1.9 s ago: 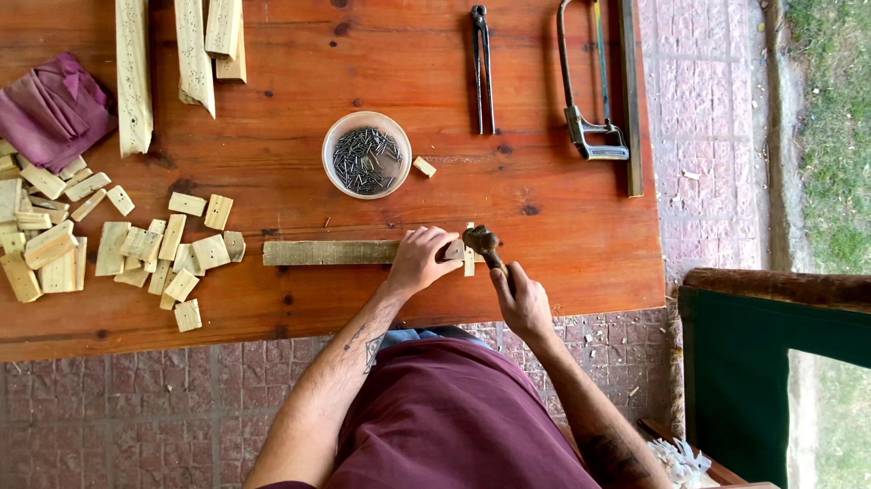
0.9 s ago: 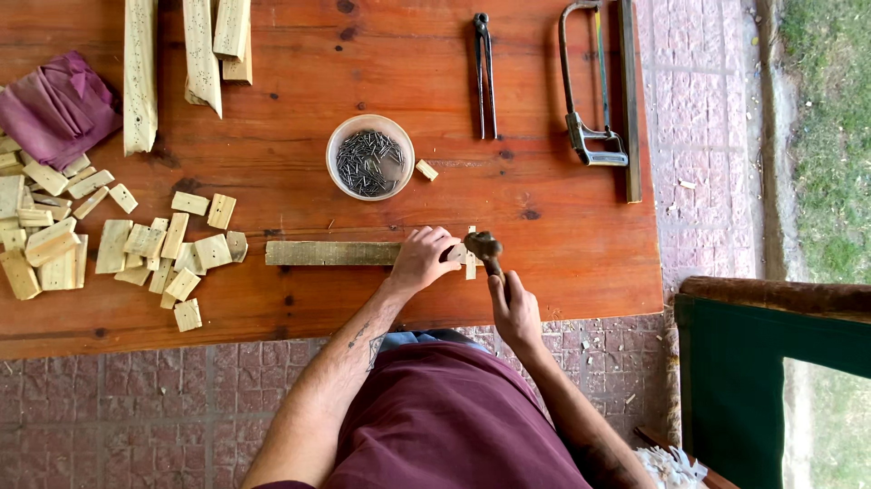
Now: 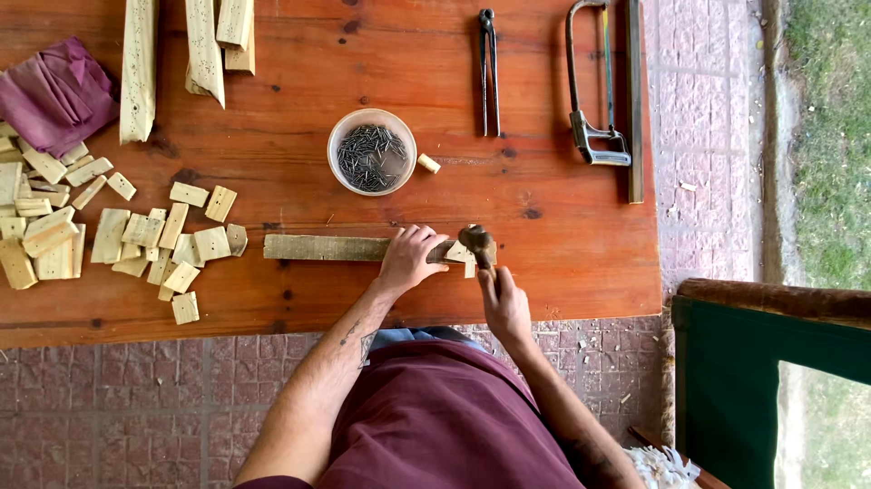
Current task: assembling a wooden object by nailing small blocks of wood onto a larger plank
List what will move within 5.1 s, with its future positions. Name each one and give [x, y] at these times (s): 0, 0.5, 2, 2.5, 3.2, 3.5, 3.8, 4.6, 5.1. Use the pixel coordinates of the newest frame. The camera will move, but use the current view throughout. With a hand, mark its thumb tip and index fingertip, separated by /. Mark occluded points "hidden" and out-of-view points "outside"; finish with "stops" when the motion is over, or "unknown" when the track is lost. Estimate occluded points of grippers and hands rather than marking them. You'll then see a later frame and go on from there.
hammer with yellow wooden handle: [486, 264] [484, 269] [540, 264] [547, 267] stops
small rectangular wood block with holes: [185, 308] [185, 308] [185, 308] [185, 308] [211, 300] [214, 287] stops
narrow wood slat with holes: [151, 231] [151, 231] [151, 231] [151, 231] [151, 231] [151, 231] [151, 231] [100, 239] [122, 237]
left hand: [442, 272]/[446, 240] [446, 272]/[447, 240] [337, 267]/[344, 255] [186, 325]/[177, 316] [194, 310]/[193, 300] [186, 293]/[191, 283] [147, 273]/[142, 267] [79, 245]/[85, 250] [85, 228]/[93, 226]
right hand: [479, 275]/[488, 289] [486, 282]/[483, 299] [535, 278]/[552, 269] [462, 238]/[464, 227] [333, 270]/[328, 240] [334, 271]/[332, 238] [334, 271]/[331, 238] [335, 270]/[332, 237] [301, 263]/[303, 234]

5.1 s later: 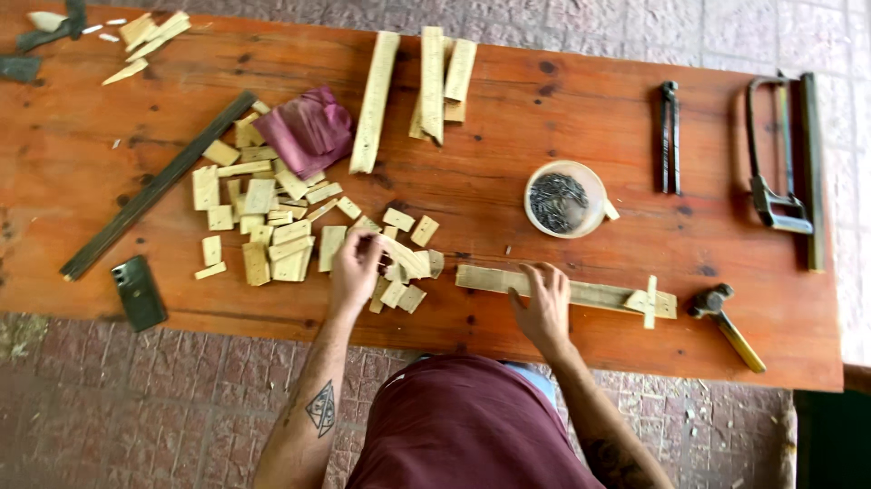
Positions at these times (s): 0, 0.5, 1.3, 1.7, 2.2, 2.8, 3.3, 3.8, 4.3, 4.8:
narrow wood slat with holes: [396, 251] [564, 281] [617, 294] [618, 294] [621, 299] stops
left hand: [386, 241]/[382, 240] [565, 267]/[552, 271] [616, 306]/[620, 280] [618, 311]/[622, 279] [621, 317]/[624, 288] [625, 316]/[625, 286] [626, 316]/[627, 284] stops
right hand: [511, 291]/[521, 265] [569, 303]/[571, 300] [637, 315]/[649, 290] [639, 313]/[646, 297] [631, 319]/[636, 285] [626, 328]/[628, 275] [625, 328]/[626, 274] [642, 250]/[644, 226] [564, 213]/[567, 210] [559, 215]/[559, 209]

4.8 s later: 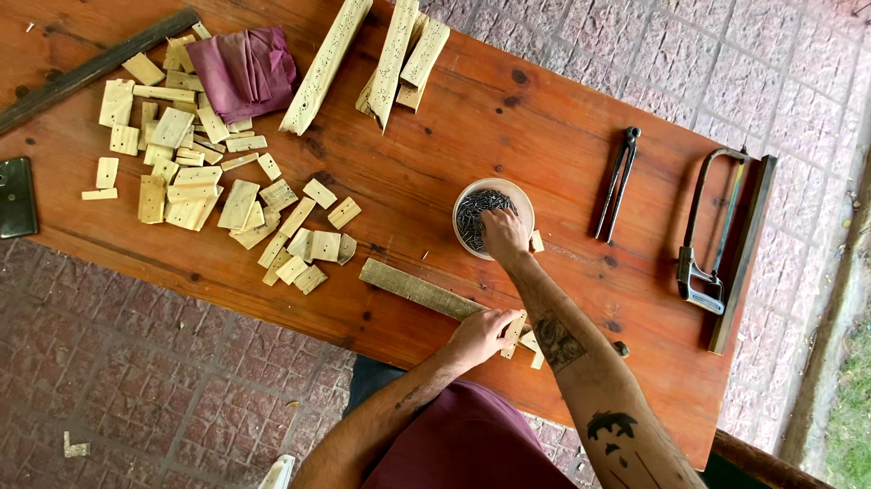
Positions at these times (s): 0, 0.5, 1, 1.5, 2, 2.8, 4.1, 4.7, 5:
hammer with yellow wooden handle: [619, 350] [619, 350] [619, 350] [619, 350] [619, 350] [612, 377] [551, 354] [574, 339] [585, 354]
small metal nail: [425, 254] [453, 255] [485, 257] [519, 325] [513, 326] hidden hidden hidden hidden
right hand: [484, 232]/[486, 226] [427, 255]/[425, 254] [479, 266]/[480, 257] [522, 331]/[520, 323] [517, 332]/[515, 327] [607, 380]/[631, 379] [548, 365]/[558, 387] [571, 355]/[568, 371] [580, 368]/[574, 383]

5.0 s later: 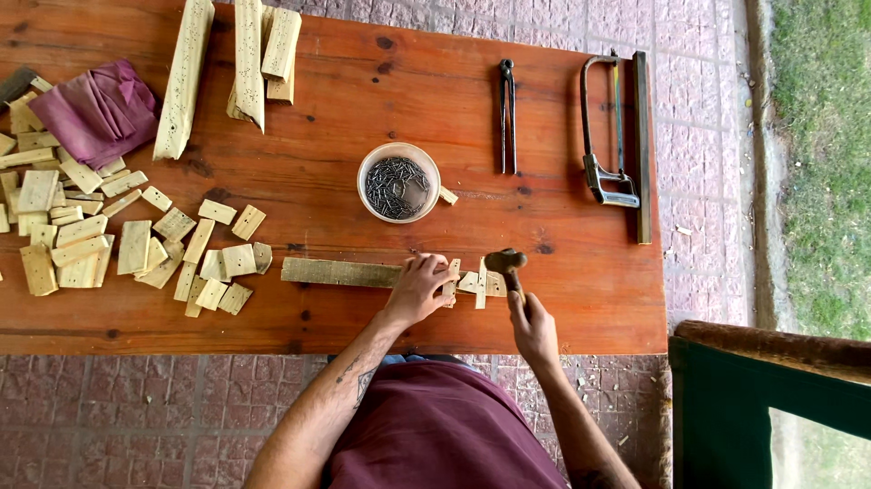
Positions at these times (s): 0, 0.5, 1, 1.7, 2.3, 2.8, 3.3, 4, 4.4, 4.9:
hammer with yellow wooden handle: [513, 281] [553, 292] stops
small rectangular wood block with holes: [234, 297] [234, 297] [241, 298] [250, 298] [414, 271] [427, 276] stops
left hand: [453, 301]/[453, 276] [450, 299]/[448, 274] [258, 285]/[255, 274] [254, 303]/[241, 300] [408, 273]/[402, 257] [423, 275]/[420, 264] [429, 280]/[422, 269] [343, 290]/[358, 286] [296, 325]/[310, 319] [291, 315]/[305, 308]
right hand: [510, 295]/[512, 312] [544, 301]/[562, 303] [551, 289]/[558, 280] [517, 266]/[519, 255] [464, 284]/[465, 276] [466, 289]/[467, 283] [467, 289]/[467, 284] [443, 220]/[440, 215] [392, 199]/[394, 192] [392, 202]/[393, 198]

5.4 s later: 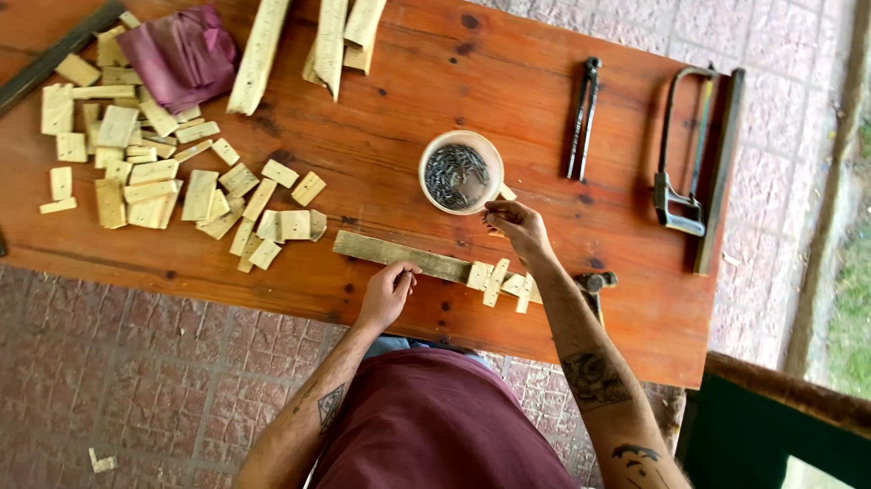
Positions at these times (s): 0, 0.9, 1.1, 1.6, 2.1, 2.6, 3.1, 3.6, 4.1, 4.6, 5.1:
small metal nail: [487, 206] [476, 286] [472, 293] [441, 280] [381, 264] [382, 253] [457, 262] [489, 274] stops
left hand: [407, 275]/[419, 273] [475, 293]/[477, 282] [471, 298]/[468, 292] [437, 283]/[442, 280] [374, 270]/[383, 266] [376, 258]/[383, 256] [452, 266]/[456, 263] [487, 282]/[488, 275] [481, 273]/[483, 267] stops
right hand: [486, 216]/[487, 202] [474, 286]/[480, 279] [471, 295]/[476, 288] [475, 245]/[475, 231] [466, 193]/[467, 194] [464, 192]/[469, 188] [481, 267]/[486, 257] [492, 276]/[494, 267] [551, 311]/[551, 301] [584, 328]/[582, 317] [592, 326]/[600, 317]

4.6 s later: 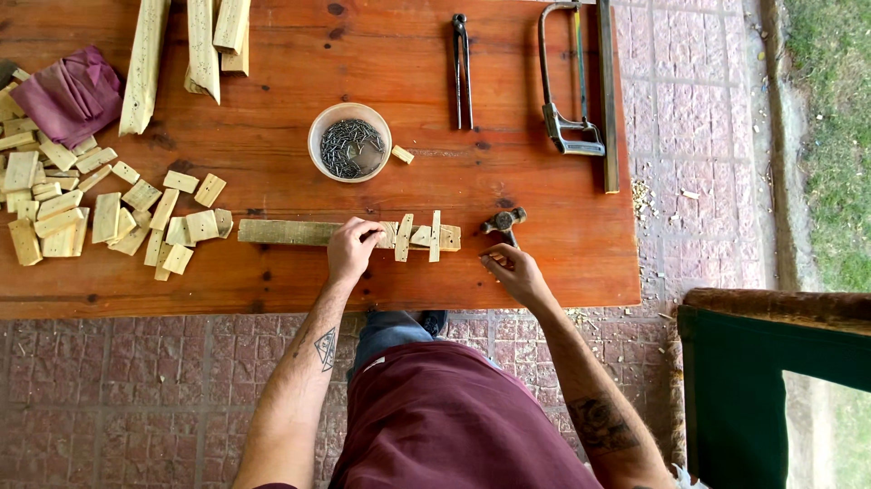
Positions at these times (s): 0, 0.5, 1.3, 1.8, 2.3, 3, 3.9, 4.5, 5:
hammer with yellow wooden handle: [510, 240] [512, 246] [470, 240] [409, 246] [418, 247] [406, 248] [465, 244] [518, 253] [515, 254]
left hand: [383, 233]/[383, 228] [383, 236]/[383, 231] [386, 236]/[386, 232] [384, 235]/[384, 233] [377, 246]/[378, 211] [382, 249]/[382, 218] [375, 248]/[375, 213] [142, 267]/[142, 247] [145, 266]/[128, 255]
right hand: [484, 258]/[482, 249] [503, 260]/[510, 250] [457, 250]/[469, 265] [400, 259]/[413, 275] [407, 257]/[417, 277] [395, 256]/[406, 275] [447, 256]/[450, 271] [502, 261]/[515, 265] [500, 267]/[517, 265]

